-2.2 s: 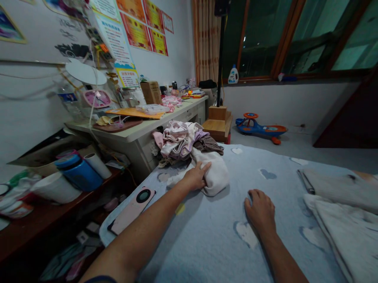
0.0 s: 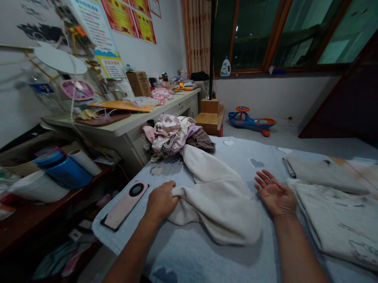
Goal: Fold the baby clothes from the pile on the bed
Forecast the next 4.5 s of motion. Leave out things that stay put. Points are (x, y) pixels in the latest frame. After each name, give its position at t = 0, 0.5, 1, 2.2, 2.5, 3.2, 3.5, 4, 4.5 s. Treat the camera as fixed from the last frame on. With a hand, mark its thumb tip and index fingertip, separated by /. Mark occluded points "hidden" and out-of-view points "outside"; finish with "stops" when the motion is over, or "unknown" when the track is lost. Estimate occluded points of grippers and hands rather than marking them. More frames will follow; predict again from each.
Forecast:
off-white baby pants: (216, 197) (212, 199) (220, 199) (212, 202) (210, 203) (206, 197) (204, 185) (202, 187) (202, 190)
left hand: (175, 194)/(176, 189) (178, 198)/(181, 190) (206, 221)/(213, 199) unknown
right hand: (275, 181)/(264, 172) (229, 191)/(229, 188) (246, 184)/(243, 178) unknown

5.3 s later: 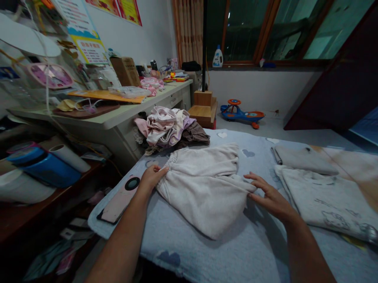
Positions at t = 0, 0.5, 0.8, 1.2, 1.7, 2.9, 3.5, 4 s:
off-white baby pants: (204, 182) (211, 188) (213, 189) (209, 188) (210, 189) (212, 189) (210, 188) (207, 189)
left hand: (169, 169)/(162, 172) (171, 170)/(166, 172) (173, 169)/(169, 169) (167, 167)/(167, 157) (203, 176)/(202, 167) (203, 176)/(202, 166) (200, 166)/(197, 157) (207, 171)/(204, 161)
right hand: (247, 194)/(245, 189) (259, 197)/(259, 188) (263, 206)/(261, 195) (258, 210)/(258, 204) (238, 166)/(236, 161) (244, 155)/(250, 156) (250, 159)/(256, 156) (217, 189)/(216, 190)

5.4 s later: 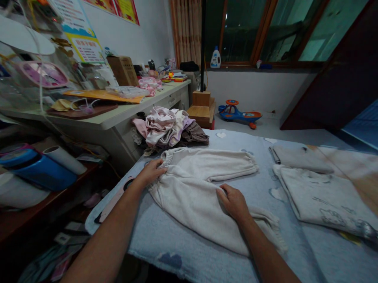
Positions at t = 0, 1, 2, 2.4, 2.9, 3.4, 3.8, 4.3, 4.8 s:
left hand: (169, 169)/(166, 168) (206, 199)/(208, 189) (178, 186)/(182, 177) (179, 185)/(182, 178) (165, 170)/(168, 165) (197, 177)/(194, 172) (194, 166)/(191, 160) (199, 165)/(193, 155) (202, 168)/(198, 157)
right hand: (218, 189)/(218, 191) (218, 181)/(214, 175) (212, 172)/(211, 172) (213, 173)/(211, 172) (214, 171)/(211, 170) (212, 170)/(211, 174) (211, 166)/(212, 162) (217, 153)/(218, 153) (209, 163)/(209, 155)

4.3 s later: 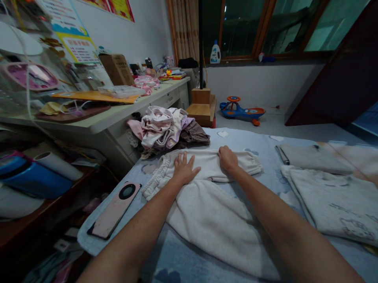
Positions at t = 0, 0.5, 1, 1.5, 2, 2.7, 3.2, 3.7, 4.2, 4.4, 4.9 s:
right hand: (219, 154)/(219, 154) (210, 165)/(210, 156) (247, 154)/(252, 151) (253, 151)/(259, 151) (224, 162)/(226, 155) (229, 156)/(229, 148) (230, 154)/(230, 156) (229, 159)/(228, 158) (230, 161)/(228, 159) (229, 158)/(229, 157) (233, 146)/(233, 144)

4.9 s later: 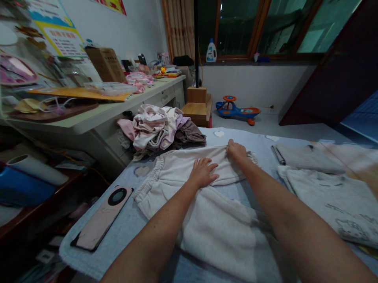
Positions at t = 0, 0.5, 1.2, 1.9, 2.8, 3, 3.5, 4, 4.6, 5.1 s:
left hand: (218, 176)/(218, 166) (219, 177)/(218, 164) (219, 177)/(219, 165) (220, 178)/(217, 163) (216, 175)/(212, 163) (213, 178)/(207, 163) (196, 196)/(200, 184) (172, 192)/(175, 184) (154, 213)/(152, 207) (161, 207)/(152, 196)
right hand: (230, 146)/(230, 144) (237, 151)/(241, 148) (241, 149)/(246, 152) (220, 161)/(220, 157) (219, 173)/(219, 165) (228, 174)/(231, 164) (221, 203)/(222, 197) (264, 229)/(263, 212) (276, 236)/(270, 229) (277, 234)/(274, 230)

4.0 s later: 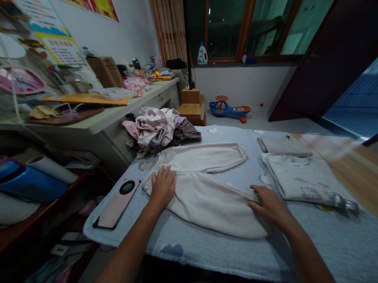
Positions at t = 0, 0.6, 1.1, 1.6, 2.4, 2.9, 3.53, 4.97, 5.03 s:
left hand: (174, 180)/(176, 173) (161, 196)/(159, 193) (166, 190)/(158, 183) (161, 190)/(155, 186) (217, 195)/(218, 183) (214, 196)/(216, 184) (236, 215)/(239, 200) (199, 238)/(201, 233) (197, 234)/(201, 233)
right hand: (249, 201)/(249, 189) (257, 204)/(254, 201) (258, 202)/(256, 201) (257, 198)/(258, 204) (262, 206)/(262, 197) (263, 208)/(262, 206) (266, 213)/(263, 207) (219, 201)/(214, 188) (218, 200)/(213, 187)

